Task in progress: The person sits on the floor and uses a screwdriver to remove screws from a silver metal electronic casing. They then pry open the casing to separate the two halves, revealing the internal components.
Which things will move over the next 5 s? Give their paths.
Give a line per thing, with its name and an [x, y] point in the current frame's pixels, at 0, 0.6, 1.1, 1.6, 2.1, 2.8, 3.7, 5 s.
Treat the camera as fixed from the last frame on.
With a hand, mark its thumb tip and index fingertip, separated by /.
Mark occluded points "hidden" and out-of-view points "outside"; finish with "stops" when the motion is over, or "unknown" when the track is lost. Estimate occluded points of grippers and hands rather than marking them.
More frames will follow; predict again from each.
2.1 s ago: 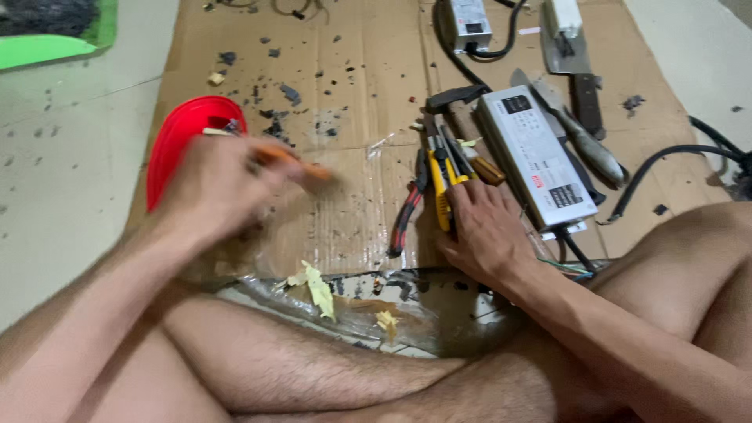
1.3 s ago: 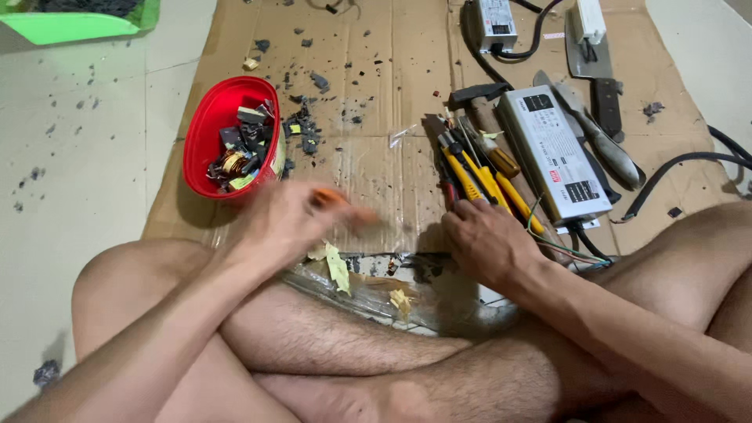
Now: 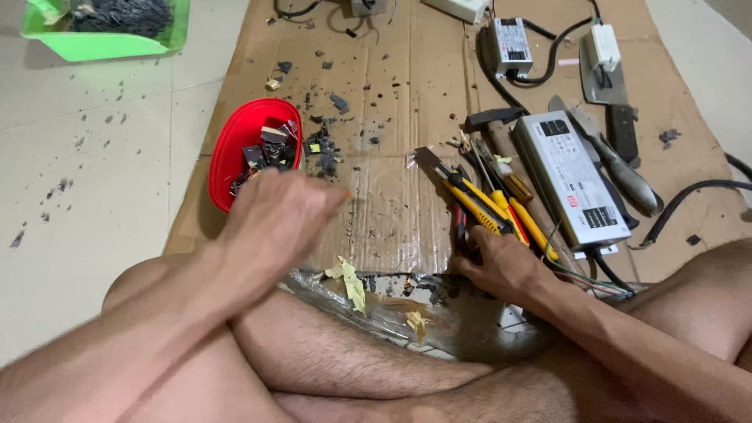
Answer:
orange-handled paintbrush: [341, 195] [353, 197] [402, 197] [350, 164] [362, 141] [365, 184] stops
long silver metal electronic casing: [572, 180] [572, 180] [572, 180] [572, 180] [571, 174] [590, 144] [398, 220] [399, 232]
yellow utility knife: [466, 196] [466, 195] [478, 181] [475, 185] [459, 184] stops
red and black pliers: [458, 217] [463, 221] [473, 203] [469, 211] [467, 218] stops
left hand: [323, 219]/[330, 221] [348, 200]/[349, 198] [336, 171]/[339, 170] [347, 175]/[343, 179] [359, 155]/[365, 163] [384, 285]/[381, 285] [369, 254]/[375, 257] [387, 266]/[372, 251]
right hand: [453, 267]/[472, 256] [457, 266]/[478, 257] [477, 239]/[493, 244] [470, 245]/[487, 244] [544, 189]/[604, 182] [615, 139]/[579, 160] [426, 214]/[404, 229] [411, 209]/[416, 231]

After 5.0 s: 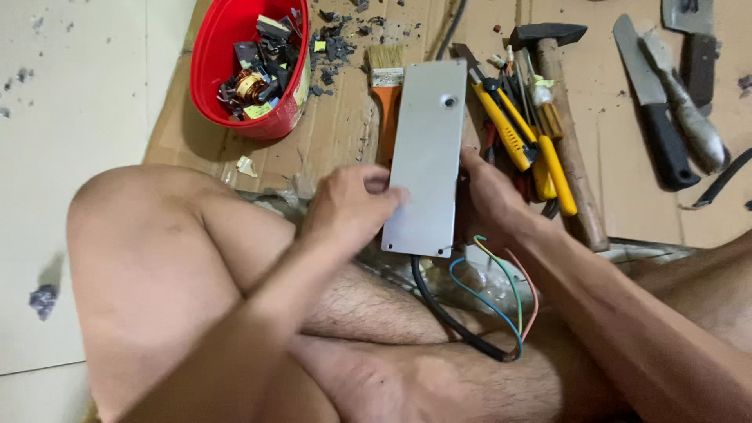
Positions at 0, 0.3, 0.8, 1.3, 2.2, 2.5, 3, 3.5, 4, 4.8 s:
long silver metal electronic casing: [425, 159] [405, 143] [383, 138] [389, 139] [418, 152] [437, 147] [472, 140] [480, 145] [443, 138] [432, 146]
amber-handled screwdriver: [544, 103] [544, 103] [544, 103] [544, 103] [544, 103] [544, 103] [583, 77] [535, 73] [428, 179] [340, 173]
yellow utility knife: [497, 114] [497, 114] [497, 114] [497, 114] [507, 101] [577, 90] [554, 107] [634, 111] [634, 111] [626, 66]
red and black pliers: [491, 147] [491, 147] [491, 147] [491, 147] [521, 137] [538, 130] [587, 157] [587, 157] [587, 157] [594, 105]
wooden-handled hammer: [566, 129] [566, 129] [566, 129] [566, 129] [566, 129] [571, 106] [570, 133] [570, 133] [570, 133] [606, 93]
red and yellow screwdriver: [541, 170] [541, 170] [541, 170] [541, 170] [576, 152] [597, 141] [655, 158] stops
yellow-handled file: [555, 167] [555, 167] [555, 167] [555, 167] [581, 165] [605, 170] [691, 186] stops
black-handled kitchen knife: [653, 103] [653, 103] [653, 103] [653, 103] [653, 103] [653, 103] [653, 103] [653, 103] [653, 103] [671, 100]
grey-handled chisel: [685, 108] [685, 108] [685, 108] [685, 108] [685, 108] [685, 108] [685, 108] [685, 108] [685, 108] [702, 110]
left hand: [407, 198]/[388, 180] [426, 200]/[370, 180] [418, 189]/[361, 176] [377, 162]/[389, 161] [420, 191]/[406, 199] [436, 183]/[412, 193] [469, 178]/[438, 179] [489, 189]/[450, 167] [446, 169]/[425, 169] [345, 150]/[351, 171]
right hand: [447, 129]/[442, 160] [427, 154]/[418, 163] [419, 186]/[407, 169] [425, 141]/[428, 182] [459, 203]/[480, 147] [494, 190]/[518, 138] [588, 106]/[593, 96] [541, 113]/[539, 106] [456, 179]/[458, 181] [654, 188]/[607, 157]

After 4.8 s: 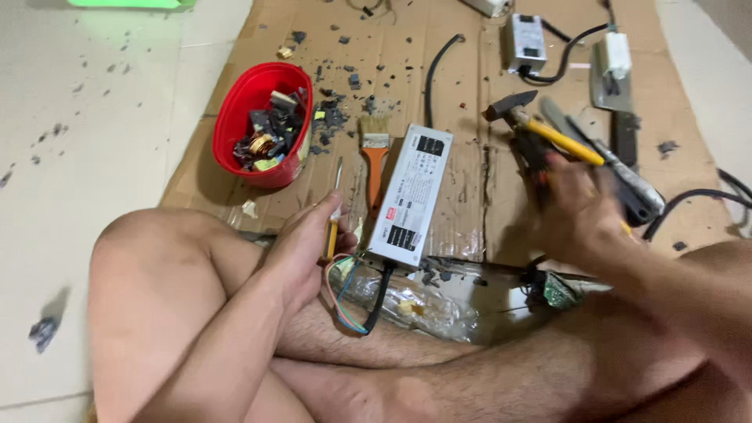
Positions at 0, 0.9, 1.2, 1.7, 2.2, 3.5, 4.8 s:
long silver metal electronic casing: [410, 196] [396, 193] [437, 227] [459, 198] [440, 217] [441, 185] [464, 201]
amber-handled screwdriver: [334, 217] [322, 222] [342, 233] [377, 208] [358, 216] [328, 206] [339, 203]
yellow utility knife: [560, 139] [566, 119] stops
wooden-handled hammer: [550, 159] [567, 159] stops
left hand: [339, 198]/[344, 215] [331, 210]/[342, 223] [356, 223]/[353, 231] [391, 230]/[378, 250] [369, 234]/[354, 256] [337, 210]/[339, 231] [343, 213]/[344, 236]
right hand: [596, 234]/[558, 209] [386, 227]/[410, 211] [451, 268]/[431, 228] [450, 221]/[465, 224] [450, 254]/[463, 233] [446, 219]/[422, 205] [424, 228]/[435, 194]

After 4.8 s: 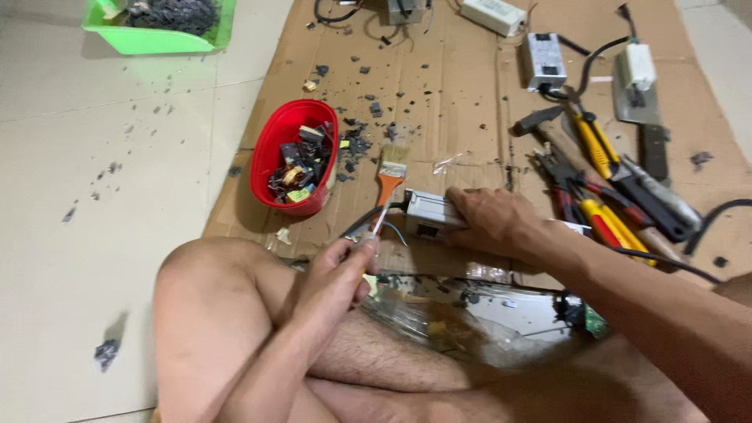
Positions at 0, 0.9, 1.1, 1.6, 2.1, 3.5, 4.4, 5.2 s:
long silver metal electronic casing: [491, 223] [490, 225] [491, 225] [486, 237] [484, 242] [482, 247] [479, 242] [471, 227]
amber-handled screwdriver: [371, 234] [397, 212] [406, 202] [399, 212] [408, 213] [411, 213] [410, 212] [405, 199]
left hand: [375, 242]/[376, 263] [405, 228]/[401, 241] [406, 216]/[396, 235] [402, 221]/[393, 241] [424, 240]/[409, 238] [417, 226]/[410, 241] [418, 223]/[419, 240] [407, 213]/[399, 205]
right hand: [452, 250]/[461, 216] [442, 232]/[482, 227] [439, 233]/[481, 229] [433, 240]/[474, 241] [432, 239]/[474, 244] [443, 257]/[471, 247] [442, 253]/[468, 240] [443, 242]/[466, 225]

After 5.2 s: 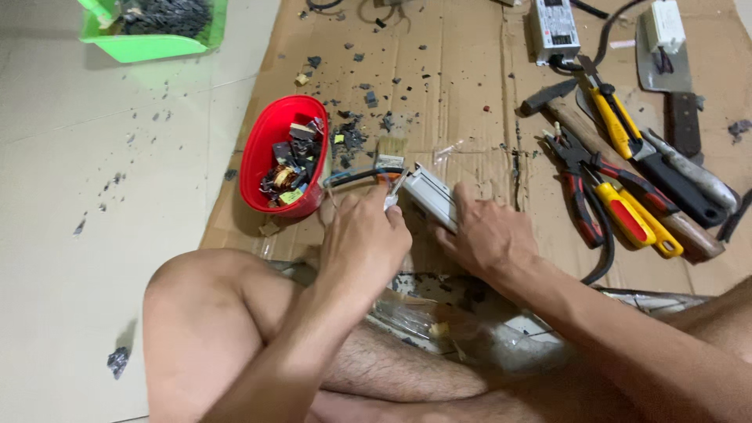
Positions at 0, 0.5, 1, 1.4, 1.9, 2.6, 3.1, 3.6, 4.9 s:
amber-handled screwdriver: [391, 199] [410, 171] [409, 186] [402, 195] [414, 193] [413, 184] [419, 180] [412, 177] [409, 191]
left hand: [392, 215]/[387, 204] [403, 215]/[408, 217] [422, 223]/[418, 210] [411, 233]/[410, 206] [416, 205]/[428, 219] [407, 198]/[411, 194] [427, 200]/[431, 194] [423, 211]/[425, 206] [405, 184]/[413, 194]
right hand: [441, 238]/[465, 220] [441, 240]/[463, 222] [467, 239]/[463, 222] [454, 241]/[464, 221] [446, 243]/[464, 221] [441, 235]/[464, 221] [463, 241]/[467, 220] [462, 229]/[462, 215] [443, 235]/[467, 220]

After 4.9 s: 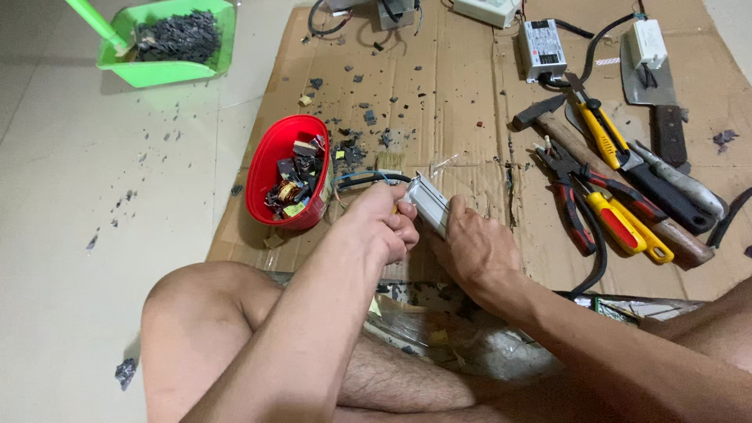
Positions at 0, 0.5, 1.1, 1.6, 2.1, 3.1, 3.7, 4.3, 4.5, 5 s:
long silver metal electronic casing: [458, 230] [469, 242] [484, 240] [486, 248] [484, 245] [485, 247] [487, 248] [486, 243] stops
amber-handled screwdriver: [405, 201] [374, 228] [353, 254] [372, 245] [388, 227] [371, 244] [378, 258] [386, 240] stops
left hand: [402, 194]/[410, 204] [394, 235]/[398, 231] [359, 268]/[362, 251] [372, 255]/[377, 267] [376, 246]/[366, 255] [375, 260]/[380, 268] [394, 269]/[403, 276] [401, 256]/[388, 276] [386, 238]/[394, 260] [400, 252]/[388, 271]
right hand: [440, 243]/[463, 228] [432, 258]/[447, 229] [456, 266]/[454, 229] [450, 275]/[462, 248] [444, 273]/[463, 248] [446, 273]/[461, 246] [450, 270]/[463, 241] [453, 261]/[462, 242] stops

